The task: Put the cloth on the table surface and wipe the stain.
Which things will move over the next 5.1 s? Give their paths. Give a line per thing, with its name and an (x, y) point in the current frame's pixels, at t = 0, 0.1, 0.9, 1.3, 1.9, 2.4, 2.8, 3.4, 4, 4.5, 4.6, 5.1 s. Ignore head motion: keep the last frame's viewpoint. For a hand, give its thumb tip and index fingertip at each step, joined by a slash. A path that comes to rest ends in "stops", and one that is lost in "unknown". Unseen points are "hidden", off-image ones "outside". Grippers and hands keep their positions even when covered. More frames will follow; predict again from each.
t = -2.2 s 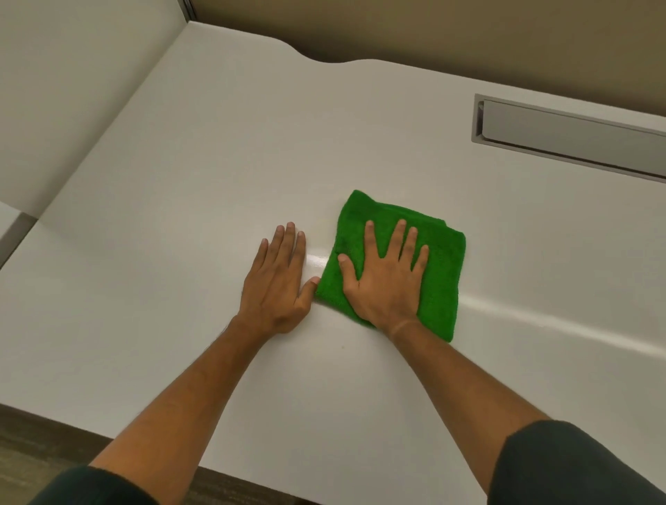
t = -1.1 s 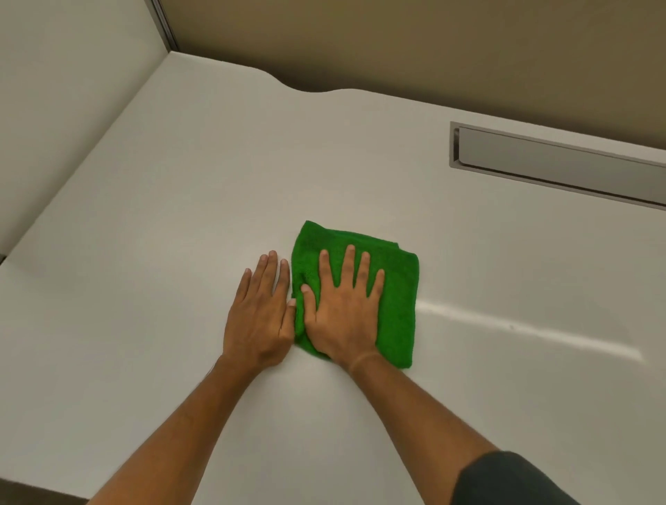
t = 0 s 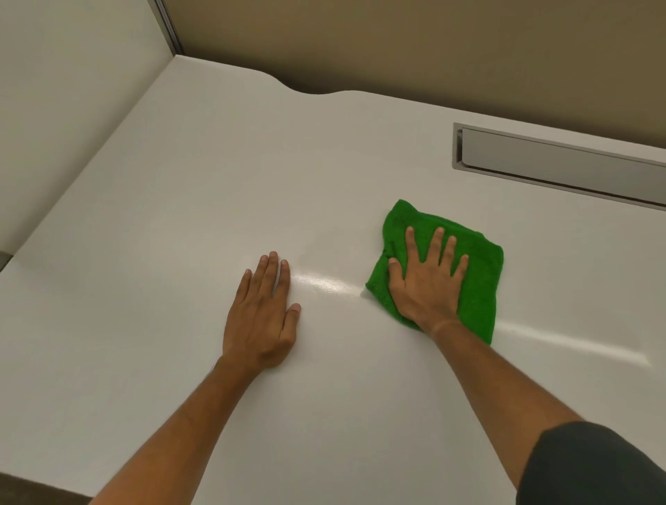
green cloth: (438, 272) (423, 263) (407, 368) (555, 396) (601, 361) (457, 287) (382, 273) (374, 284) (509, 303) (571, 333) (577, 336) (615, 369)
left hand: (293, 303)/(281, 261) (293, 303)/(281, 261) (291, 306)/(280, 262) (293, 305)/(282, 264) (299, 304)/(283, 261) (298, 304)/(283, 261) (299, 303)/(284, 258) (299, 305)/(283, 261) (301, 305)/(283, 261) (354, 308)/(342, 261) stops
right hand: (394, 261)/(415, 230) (379, 255)/(397, 223) (366, 367)/(380, 321) (510, 358)/(545, 338) (541, 319)/(587, 308) (411, 279)/(436, 246) (334, 273)/(351, 235) (332, 278)/(350, 245) (468, 279)/(500, 261) (525, 303)/(568, 291) (531, 306)/(573, 292) (565, 333)/(613, 323)

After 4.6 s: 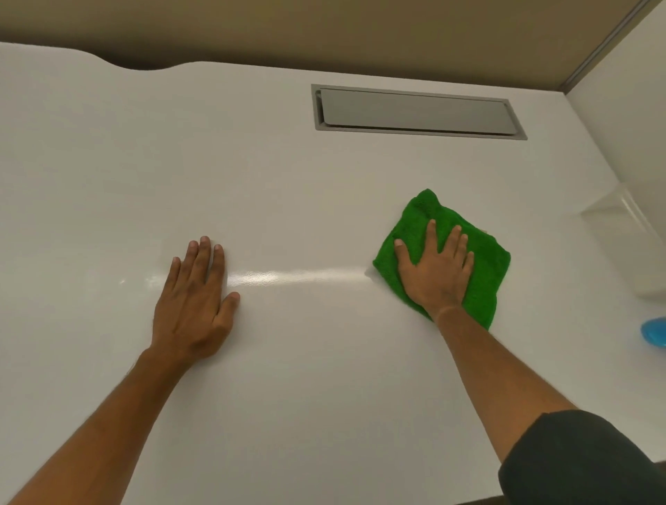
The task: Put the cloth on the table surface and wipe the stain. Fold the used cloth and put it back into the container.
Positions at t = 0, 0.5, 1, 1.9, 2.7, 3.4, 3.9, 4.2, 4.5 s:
green cloth: (443, 260) (474, 279) (371, 287) (222, 250) (226, 311) (266, 305) (265, 305) (259, 291) (263, 270)
left hand: (232, 291)/(215, 246) (232, 292)/(214, 247) (230, 291)/(211, 245) (167, 306)/(128, 256) (187, 369)/(121, 298) (235, 386)/(217, 302) (202, 377)/(217, 346) (193, 329)/(205, 313) (182, 260)/(176, 240)
right hand: (402, 244)/(436, 223) (433, 260)/(469, 241) (322, 278)/(353, 244) (163, 261)/(182, 220) (163, 332)/(185, 274) (240, 352)/(253, 289) (327, 365)/(312, 341) (335, 324)/(322, 313) (352, 246)/(345, 230)

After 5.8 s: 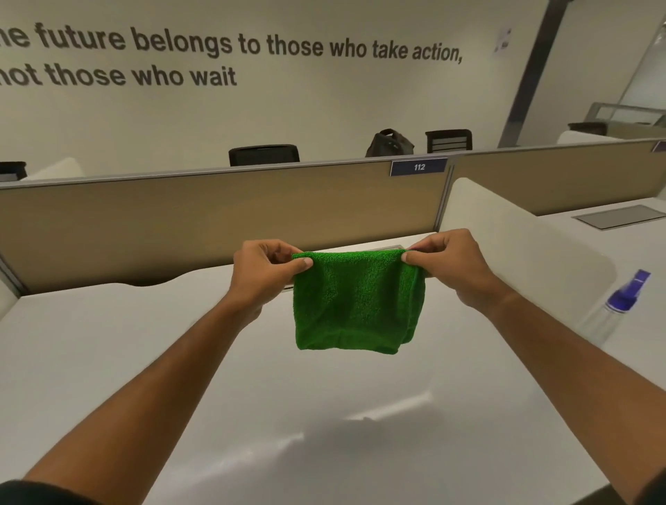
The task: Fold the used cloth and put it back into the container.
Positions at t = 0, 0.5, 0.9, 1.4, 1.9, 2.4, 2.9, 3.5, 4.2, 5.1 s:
green cloth: (357, 300) (412, 296) (429, 280) (433, 266) (428, 264) (411, 275) (433, 299) (466, 297) (492, 277) (536, 277)
left hand: (310, 262)/(303, 260) (406, 249)/(397, 253) (439, 252)/(420, 242) (416, 234)/(412, 226) (407, 223)/(408, 214) (359, 262)/(356, 239) (412, 291)/(405, 266) (433, 283)/(431, 277) (465, 265)/(462, 255) (514, 265)/(504, 264)
right hand: (405, 257)/(407, 256) (411, 251)/(419, 252) (435, 228)/(422, 240) (460, 246)/(457, 248) (433, 299)/(417, 269) (444, 276)/(441, 269) (452, 278)/(449, 273) (490, 274)/(486, 271) (518, 261)/(515, 257) (547, 258)/(544, 257)

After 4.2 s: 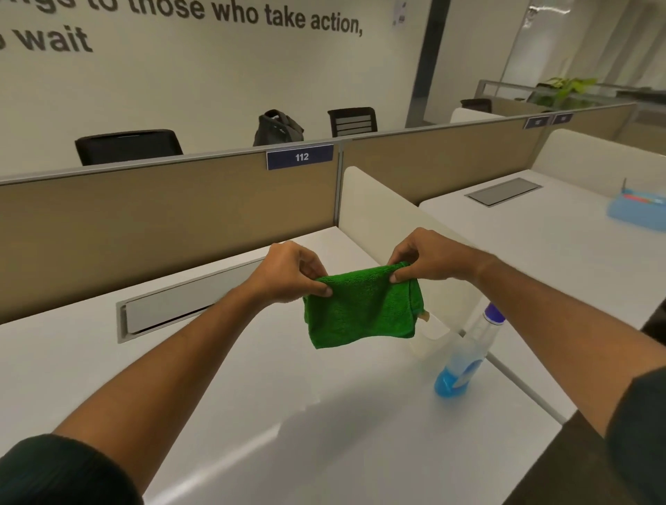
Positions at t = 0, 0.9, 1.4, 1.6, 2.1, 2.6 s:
green cloth: (363, 305) (421, 283) (413, 289) (409, 289) (406, 297) (407, 296)
left hand: (330, 295)/(326, 283) (397, 274)/(388, 273) (385, 285)/(378, 283) (382, 286)/(377, 283) (379, 291)/(376, 286) (394, 290)/(378, 281)
right hand: (393, 279)/(389, 275) (432, 258)/(429, 257) (419, 269)/(414, 263) (412, 271)/(408, 264) (406, 278)/(398, 270) (400, 282)/(397, 269)

